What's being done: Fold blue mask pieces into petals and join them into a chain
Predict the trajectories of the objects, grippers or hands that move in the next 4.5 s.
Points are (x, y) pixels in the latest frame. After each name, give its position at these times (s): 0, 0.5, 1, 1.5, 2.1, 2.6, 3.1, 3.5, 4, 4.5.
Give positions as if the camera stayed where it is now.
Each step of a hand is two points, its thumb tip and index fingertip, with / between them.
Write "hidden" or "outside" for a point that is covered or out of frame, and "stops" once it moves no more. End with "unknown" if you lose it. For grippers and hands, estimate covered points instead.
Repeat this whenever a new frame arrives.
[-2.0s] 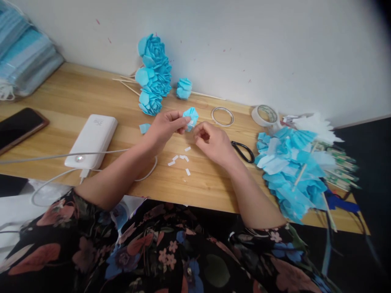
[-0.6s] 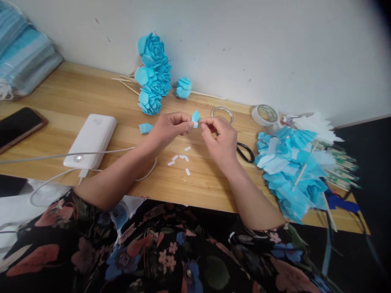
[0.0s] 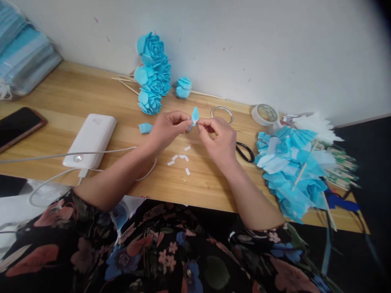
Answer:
right hand: (201, 127)/(197, 130) (199, 128)/(195, 131) (199, 128)/(196, 133) (201, 128)/(196, 133) (202, 127)/(198, 133) (206, 118)/(206, 109) (197, 126)/(198, 110) (200, 125)/(196, 114) (201, 123)/(200, 112) (199, 125)/(196, 112)

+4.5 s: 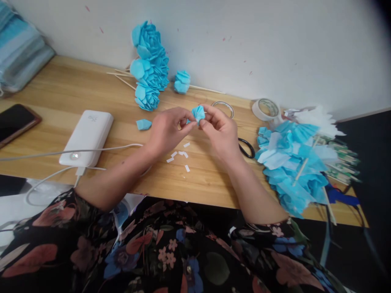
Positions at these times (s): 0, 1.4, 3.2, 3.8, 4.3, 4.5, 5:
blue folded mask petal: (199, 113) (198, 116) (213, 106) (213, 106) (214, 107) (214, 106) (210, 109)
chain of blue petals: (188, 122) (188, 122) (188, 122) (188, 122) (184, 122) (184, 121) (193, 111)
left hand: (194, 124)/(193, 125) (193, 126)/(192, 129) (175, 101)/(180, 103) unknown
right hand: (198, 120)/(195, 107) (198, 123)/(194, 107) (215, 112)/(214, 105) (216, 112)/(213, 105) (216, 111)/(214, 105) (217, 111)/(215, 104) (213, 115)/(210, 102)

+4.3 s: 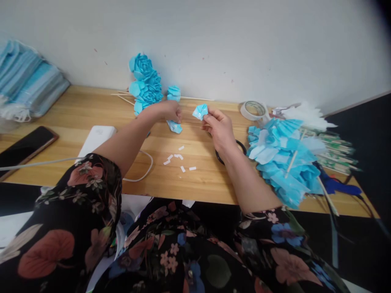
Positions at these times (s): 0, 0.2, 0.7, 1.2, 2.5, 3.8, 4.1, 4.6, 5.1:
blue folded mask petal: (200, 112) (200, 112) (195, 115) (192, 119) (189, 120) (193, 121) (196, 117) (191, 119) (189, 121)
chain of blue petals: (175, 127) (174, 126) (173, 116) (169, 121) (174, 117) (181, 118) (186, 112) (180, 112) (180, 113)
left hand: (179, 123)/(178, 120) (176, 121)/(176, 121) (171, 109)/(167, 110) (168, 111)/(164, 112) (168, 106)/(163, 110) (163, 97)/(170, 107) (183, 117)/(187, 125) (187, 122)/(181, 125) (184, 124)/(177, 126)
right hand: (203, 116)/(201, 111) (203, 115)/(201, 110) (198, 119)/(195, 109) (195, 123)/(192, 110) (192, 124)/(189, 114) (196, 125)/(189, 118) (199, 122)/(191, 112) (194, 125)/(185, 115) (195, 117)/(194, 107)

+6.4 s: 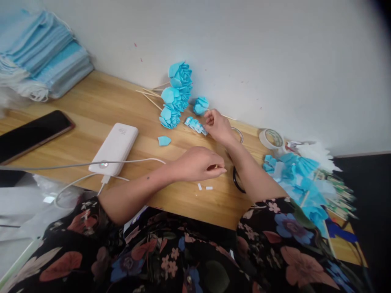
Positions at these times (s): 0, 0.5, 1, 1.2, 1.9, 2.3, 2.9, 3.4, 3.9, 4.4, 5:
blue folded mask petal: (164, 141) (164, 141) (178, 129) (184, 133) (210, 147) (215, 140) (215, 150) (214, 144) (218, 142) (216, 145) (215, 148)
left hand: (224, 169)/(211, 174) (235, 188)/(215, 189) (236, 185)/(222, 189) (206, 117)/(202, 136) (210, 142)/(205, 143) (215, 141)/(206, 138) (216, 145)/(213, 143) (208, 138)/(203, 143) (211, 144)/(208, 147) stops
right hand: (206, 127)/(203, 118) (188, 135)/(182, 132) (183, 132)/(180, 133) (201, 133)/(200, 135) (218, 142)/(214, 130) (214, 146)/(215, 129) (210, 150)/(215, 127) (224, 148)/(221, 144) (217, 148)/(215, 153) stops

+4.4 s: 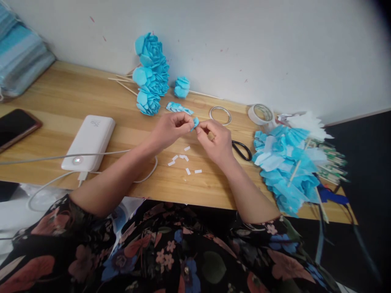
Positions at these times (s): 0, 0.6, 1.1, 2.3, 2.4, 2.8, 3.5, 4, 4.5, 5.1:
blue folded mask petal: (195, 123) (195, 126) (195, 130) (197, 128) (196, 127) (194, 123) (196, 123) (196, 124) (187, 116) (199, 122)
left hand: (193, 125)/(190, 129) (194, 125)/(191, 130) (193, 124)/(188, 129) (195, 125)/(191, 128) (192, 124)/(189, 127) (191, 122)/(188, 125) (192, 127)/(191, 129) (192, 124)/(189, 127) (182, 111)/(177, 115) (193, 122)/(192, 121)
right hand: (198, 130)/(199, 136) (198, 130)/(198, 137) (200, 126)/(201, 111) (196, 125)/(198, 113) (199, 124)/(199, 111) (200, 126)/(199, 133) (198, 129)/(200, 135) (201, 128)/(200, 134) (198, 132)/(196, 132) (200, 124)/(200, 111)

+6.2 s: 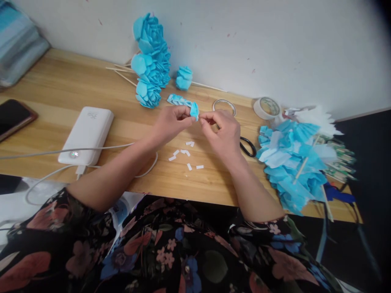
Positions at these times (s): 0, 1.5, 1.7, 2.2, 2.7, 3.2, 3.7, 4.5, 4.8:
blue folded mask petal: (194, 111) (190, 102) (189, 102) (199, 119) (203, 115) (233, 96) (235, 94) (211, 110) (203, 116)
chain of blue petals: (178, 100) (178, 100) (178, 100) (178, 100) (178, 100) (178, 100) (194, 105) (204, 111) (193, 114)
small white tape backing strip: hidden (206, 116) (197, 136) (186, 139) stops
left hand: (195, 120)/(188, 124) (185, 111)/(180, 116) (185, 111)/(180, 116) unknown
right hand: (203, 120)/(199, 124) (210, 117)/(208, 125) (199, 129)/(202, 140) (208, 114)/(203, 115) (210, 117)/(209, 120) (239, 100)/(238, 108) (241, 98)/(238, 106) (217, 113)/(219, 116) (208, 118)/(210, 120)

